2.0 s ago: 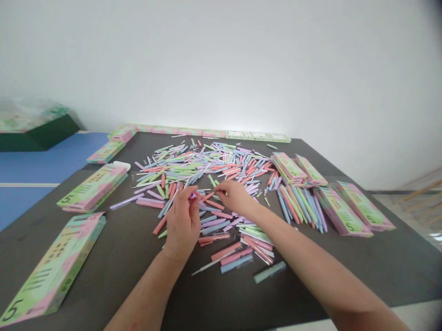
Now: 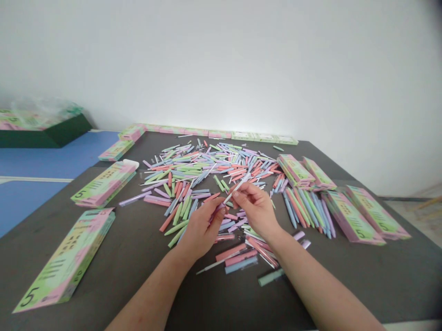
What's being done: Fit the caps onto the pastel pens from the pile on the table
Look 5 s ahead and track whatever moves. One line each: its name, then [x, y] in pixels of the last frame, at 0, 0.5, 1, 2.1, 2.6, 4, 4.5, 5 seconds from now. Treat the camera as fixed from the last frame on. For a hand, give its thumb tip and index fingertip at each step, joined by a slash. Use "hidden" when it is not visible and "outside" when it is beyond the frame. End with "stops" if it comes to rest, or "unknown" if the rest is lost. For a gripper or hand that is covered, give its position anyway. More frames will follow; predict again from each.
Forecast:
purple pen barrel: [217, 211] [216, 205] hidden [193, 194] [196, 194] [196, 194] [201, 196] [207, 198]
white pen refill: [235, 189] [229, 192] hidden [197, 177] [200, 180] [200, 179] [206, 182] [213, 185]
right hand: [233, 194]/[232, 194] [226, 199]/[222, 196] [224, 191]/[214, 192] [217, 191]/[214, 193] [227, 191]/[222, 190] [217, 193]/[214, 196] [216, 197]/[213, 197] [223, 191]/[221, 192]

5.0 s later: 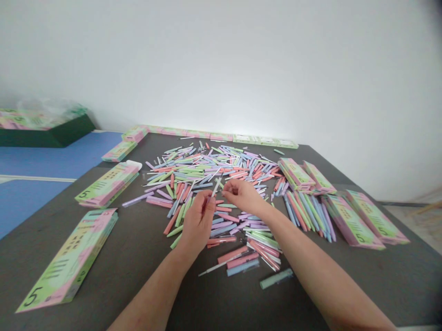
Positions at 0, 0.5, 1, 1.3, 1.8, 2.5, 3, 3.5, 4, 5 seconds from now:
purple pen barrel: [210, 200] [224, 211] [225, 215] [224, 217] [223, 218] [228, 218] [229, 218] [231, 223] [224, 238] [232, 225]
white pen refill: [216, 188] [236, 201] [240, 204] [241, 204] [241, 205] [239, 208] [239, 208] [240, 209] [239, 207] [243, 212]
left hand: [214, 200]/[215, 198] [229, 212]/[232, 210] [232, 215]/[235, 211] [232, 215]/[235, 215] [232, 215]/[235, 214] [232, 218]/[235, 215] [233, 217]/[237, 217] [240, 220]/[243, 218] [238, 216]/[238, 225] [239, 221]/[239, 232]
right hand: [225, 193]/[223, 194] [258, 190]/[253, 186] [260, 194]/[254, 192] [259, 195]/[255, 195] [257, 197]/[252, 196] [246, 201]/[244, 201] [248, 197]/[242, 202] [244, 198]/[239, 207] [254, 192]/[241, 195] [210, 201]/[202, 204]

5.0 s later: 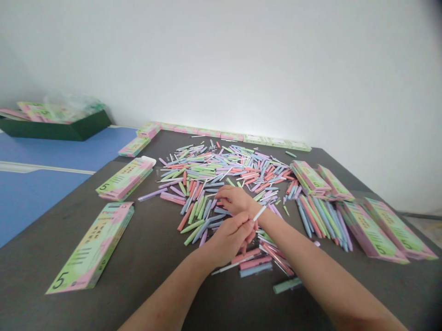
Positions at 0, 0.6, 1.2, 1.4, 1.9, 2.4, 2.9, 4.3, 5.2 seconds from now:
purple pen barrel: [249, 226] [247, 224] [244, 218] [246, 220] [248, 222] [248, 222] [246, 223] [242, 222] [246, 221]
white pen refill: [260, 213] [257, 211] [253, 207] [255, 210] [258, 215] [255, 216] hidden hidden hidden
purple tapered pen cap: hidden [215, 202] [276, 201] [285, 195] [290, 193] [275, 203] [266, 208] [264, 212] [265, 208]
left hand: [257, 222]/[255, 234] [254, 219]/[254, 232] [246, 216]/[244, 230] [249, 218]/[246, 232] [251, 222]/[247, 236] [252, 220]/[250, 233] [253, 225]/[259, 219] [247, 223]/[248, 215] [251, 221]/[254, 219]
right hand: [222, 200]/[214, 202] [216, 204]/[213, 204] [279, 195]/[275, 188] [294, 190]/[291, 183] [298, 191]/[297, 184] [280, 202]/[280, 196] [271, 207]/[271, 200] [264, 214]/[265, 210] [265, 208]/[264, 205]

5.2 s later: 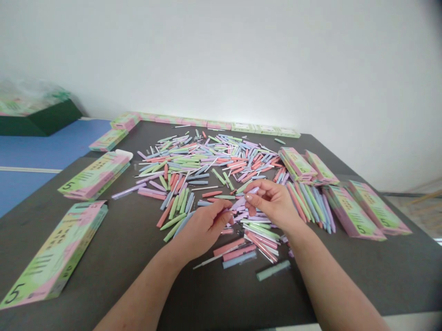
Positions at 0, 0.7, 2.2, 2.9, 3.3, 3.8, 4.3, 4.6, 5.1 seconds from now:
purple pen barrel: [227, 212] [224, 211] [222, 206] [221, 204] [224, 206] [225, 207] stops
purple tapered pen cap: [245, 198] [271, 179] hidden hidden hidden hidden hidden hidden hidden
purple tapered pen cap: hidden hidden [239, 217] [256, 183] [266, 184] [275, 180] [277, 177] [279, 178] [264, 191]
left hand: [231, 212]/[236, 210] [230, 210]/[234, 213] [227, 206]/[229, 213] [224, 204]/[228, 211] [227, 208]/[231, 209] [228, 208]/[232, 209] stops
right hand: [244, 198]/[245, 195] [277, 173]/[274, 174] [238, 222]/[234, 221] [256, 187]/[251, 183] [261, 190]/[260, 181] [273, 184]/[273, 177] [278, 180]/[275, 175] [278, 176]/[275, 178] [251, 193]/[252, 193]

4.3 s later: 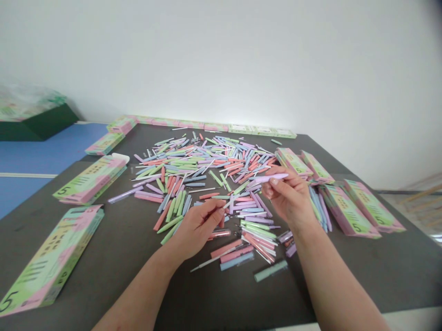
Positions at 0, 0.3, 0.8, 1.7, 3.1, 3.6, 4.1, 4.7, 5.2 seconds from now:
purple tapered pen cap: [271, 177] [274, 179] [259, 191] [272, 180] [241, 204] [240, 203] [243, 196] [266, 183] [278, 181]
right hand: [272, 181]/[270, 175] [272, 177]/[270, 178] [246, 194]/[248, 194] [279, 174]/[267, 178] [236, 209]/[238, 204] [233, 208]/[236, 205] [237, 201]/[239, 196] [269, 176]/[265, 180] [286, 164]/[276, 179]

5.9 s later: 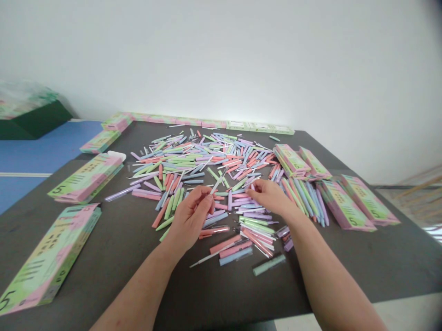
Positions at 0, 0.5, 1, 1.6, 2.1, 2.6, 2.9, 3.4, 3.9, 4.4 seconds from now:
purple pen barrel: [208, 197] [208, 197] [208, 197] [208, 197] [206, 196] [210, 218] [207, 213] [210, 215] [203, 208] [190, 204]
white pen refill: [217, 184] [216, 184] [216, 184] [216, 184] [213, 180] [214, 184] [204, 177] [206, 178] [196, 175] [179, 171]
purple tapered pen cap: hidden hidden hidden hidden [229, 205] [227, 195] [229, 197] [216, 210] [236, 194] [230, 200]
left hand: [212, 196]/[214, 200] [212, 196]/[214, 201] [211, 196]/[214, 202] [212, 196]/[214, 201] [211, 194]/[213, 199] [218, 197]/[220, 201] [211, 190]/[211, 193] [214, 192]/[215, 195] [204, 186]/[204, 189] [188, 180]/[189, 183]
right hand: [248, 190]/[254, 197] [243, 197]/[244, 199] [251, 201]/[246, 202] [246, 203]/[242, 203] [231, 205]/[222, 200] [227, 205]/[230, 200] [229, 206]/[235, 192] [216, 221]/[222, 210] [240, 201]/[239, 196] [240, 209]/[234, 210]

